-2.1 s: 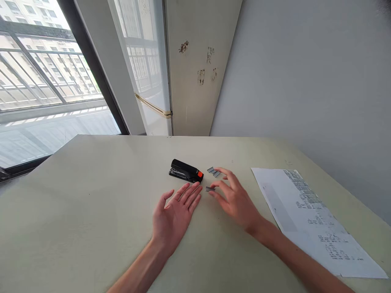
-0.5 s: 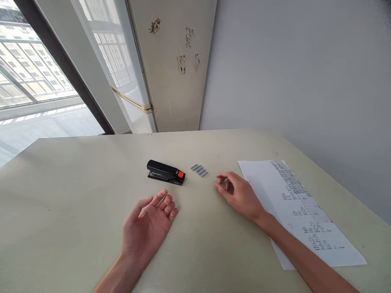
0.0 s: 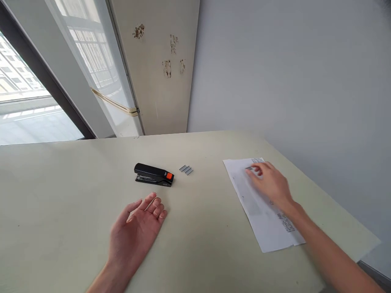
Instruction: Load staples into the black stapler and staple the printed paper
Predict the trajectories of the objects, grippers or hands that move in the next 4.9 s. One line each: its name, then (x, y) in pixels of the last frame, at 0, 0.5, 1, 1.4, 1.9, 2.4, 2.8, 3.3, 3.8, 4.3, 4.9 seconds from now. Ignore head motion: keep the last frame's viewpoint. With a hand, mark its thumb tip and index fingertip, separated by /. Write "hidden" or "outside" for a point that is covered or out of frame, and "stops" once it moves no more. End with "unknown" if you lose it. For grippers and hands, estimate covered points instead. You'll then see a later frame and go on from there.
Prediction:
black stapler with orange button: (154, 175) (154, 175) (154, 175) (154, 175) (154, 175) (154, 175) (151, 177) (194, 182) (224, 196) stops
printed white paper sheets: (263, 203) (267, 201) (265, 194) (266, 197) (261, 216) (193, 250) (161, 270) (147, 262) (144, 259) stops
silver staple strip: (249, 168) (264, 171) (279, 174) (292, 176) stops
left hand: (145, 203)/(150, 196) (143, 203)/(147, 195) (144, 203)/(147, 194) (144, 203)/(146, 193) (149, 200)/(152, 195) (189, 257)/(197, 221) (181, 258)/(184, 220) (176, 255)/(180, 217) (172, 247)/(162, 196) (172, 220)/(165, 185) (173, 202)/(170, 184)
right hand: (248, 170)/(250, 170) (265, 197)/(263, 188) (265, 179)/(262, 173) (269, 177)/(269, 172) (251, 201)/(252, 185) (224, 198)/(219, 182) (146, 189)/(141, 169) (194, 183)/(188, 167) (224, 199)/(214, 188) (231, 181)/(221, 183) (232, 177)/(223, 179)

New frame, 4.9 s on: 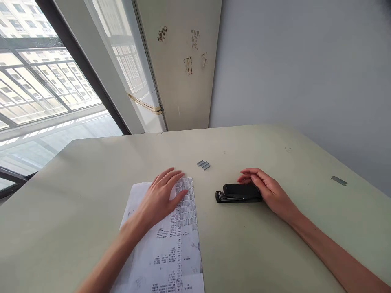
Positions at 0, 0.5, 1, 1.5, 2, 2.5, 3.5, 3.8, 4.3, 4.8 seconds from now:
black stapler with orange button: (240, 193) (238, 192) (240, 193) (242, 194) (241, 192) (241, 193) (242, 193) (243, 194) (239, 208) (237, 211)
silver staple strip: (200, 163) (200, 163) (200, 163) (200, 163) (199, 168) (191, 183) (213, 194) (214, 199) (223, 219) hidden
left hand: (187, 191)/(186, 174) (204, 164)/(199, 164) (226, 204)/(223, 196) (207, 204)/(204, 195) (199, 167)/(198, 167) (191, 183)/(195, 181) (209, 195)/(211, 193) (208, 205)/(210, 200) (226, 222)/(219, 220) (226, 219)/(217, 215)
right hand: (251, 173)/(241, 175) (253, 174)/(240, 176) (241, 191)/(236, 186) (239, 197)/(237, 189) (239, 197)/(237, 190) (238, 197)/(237, 192) (239, 196)/(237, 192) (240, 197)/(239, 192) (240, 214)/(235, 206) (237, 216)/(233, 208)

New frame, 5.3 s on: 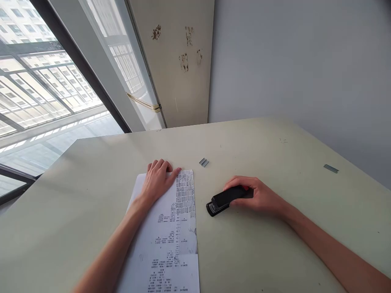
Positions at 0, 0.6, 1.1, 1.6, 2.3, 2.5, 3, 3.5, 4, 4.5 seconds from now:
black stapler with orange button: (229, 199) (230, 199) (233, 198) (231, 199) (220, 204) (219, 206) (219, 208) (219, 208) (225, 204) (232, 200)
printed white paper sheets: (162, 229) (160, 234) (182, 232) (190, 238) (196, 240) stops
left hand: (180, 168)/(172, 174) (186, 172)/(180, 181) (189, 165)/(186, 172) (209, 265)/(213, 226) (217, 259)/(219, 220) (218, 257)/(219, 219) (217, 256)/(219, 220) (218, 256)/(219, 219) (218, 254)/(219, 216) (217, 252)/(218, 218)
right hand: (229, 204)/(225, 195) (229, 203)/(226, 194) (230, 203)/(226, 194) (228, 202)/(225, 195) (196, 189)/(197, 184) (195, 190)/(199, 184) (197, 189)/(198, 178) (196, 189)/(199, 180) (198, 190)/(199, 178) (199, 192)/(196, 179)

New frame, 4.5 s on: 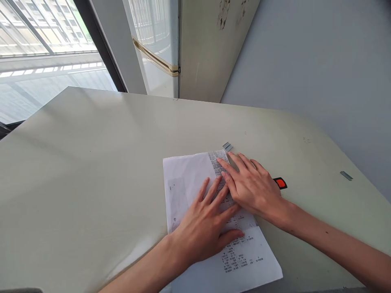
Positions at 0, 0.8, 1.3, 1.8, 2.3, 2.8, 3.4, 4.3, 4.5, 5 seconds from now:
black stapler with orange button: (263, 187) (260, 188) (266, 185) (275, 162) (314, 145) (309, 145) (269, 171) (263, 180) (257, 181) (256, 181)
printed white paper sheets: (212, 220) (180, 218) (186, 200) (191, 198) (280, 209) (313, 182) (316, 183) stops
left hand: (242, 235)/(245, 202) (207, 217)/(216, 196) (201, 186)/(204, 161) (175, 196)/(185, 169) (266, 194)/(269, 170) (297, 172)/(299, 165) (224, 174)/(220, 177) (224, 170)/(222, 174) (223, 169)/(221, 173) (219, 164)/(218, 168)
right hand: (224, 174)/(218, 160) (273, 171)/(259, 177) (264, 181)/(255, 176) (270, 165)/(265, 167) (308, 143)/(300, 152) (300, 147)/(298, 143) (259, 179)/(259, 171) (264, 180)/(252, 170) (274, 163)/(258, 164) (273, 166)/(256, 167)

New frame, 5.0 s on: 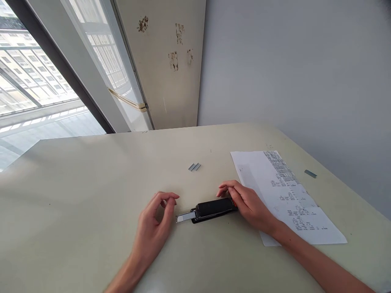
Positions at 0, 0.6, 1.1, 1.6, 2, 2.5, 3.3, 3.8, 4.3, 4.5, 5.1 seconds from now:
black stapler with orange button: (215, 209) (215, 214) (213, 221) (213, 209) (212, 206) (210, 201) (201, 204) (211, 197) (207, 194) (191, 186) (148, 164)
printed white paper sheets: (281, 195) (281, 195) (281, 195) (281, 195) (281, 195) (281, 195) (281, 195) (281, 195) (281, 195) (276, 197) (260, 202)
silver staple strip: (186, 216) (181, 218) (176, 219) (172, 216) (168, 214) (163, 212) (183, 215) (313, 180) (313, 182) stops
left hand: (174, 200)/(178, 202) (167, 191)/(180, 193) (166, 195)/(174, 195) (174, 205)/(178, 189) (186, 217)/(192, 197) (158, 199)/(162, 194) (152, 207)/(169, 204) (199, 202)/(194, 177) (194, 199)/(191, 183) (180, 190)/(175, 178) (141, 172)/(133, 164)
right hand: (231, 188)/(219, 191) (212, 212)/(215, 219) (210, 211)/(205, 221) (214, 212)/(215, 204) (214, 213)/(214, 202) (214, 206)/(212, 195) (191, 222)/(189, 215) (319, 184)/(318, 185) (307, 187)/(302, 178) (275, 191)/(269, 182) (244, 199)/(240, 186)

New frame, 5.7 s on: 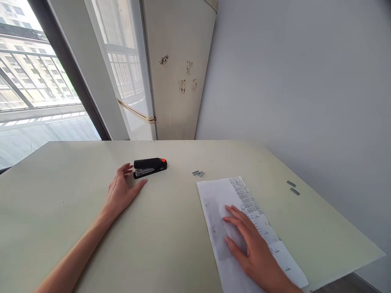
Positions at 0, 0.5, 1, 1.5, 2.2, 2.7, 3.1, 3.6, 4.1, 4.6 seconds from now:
black stapler with orange button: (150, 167) (150, 167) (152, 167) (158, 162) (242, 196) stops
printed white paper sheets: (243, 236) (184, 233) stops
left hand: (146, 179)/(130, 164) (146, 180)/(132, 167) (145, 173)/(138, 165) (153, 160)/(148, 158) (238, 195)/(236, 192) (222, 206)/(221, 194) (224, 206)/(223, 197) (220, 202)/(217, 200) (201, 174)/(198, 171) (198, 178)/(196, 180)
right hand: (228, 238)/(223, 222) (220, 216)/(215, 212) (219, 179)/(218, 180) (221, 180)/(220, 180) (235, 169)/(230, 170) (236, 167)/(231, 175) (236, 167)/(231, 178) (232, 178)/(227, 187) stops

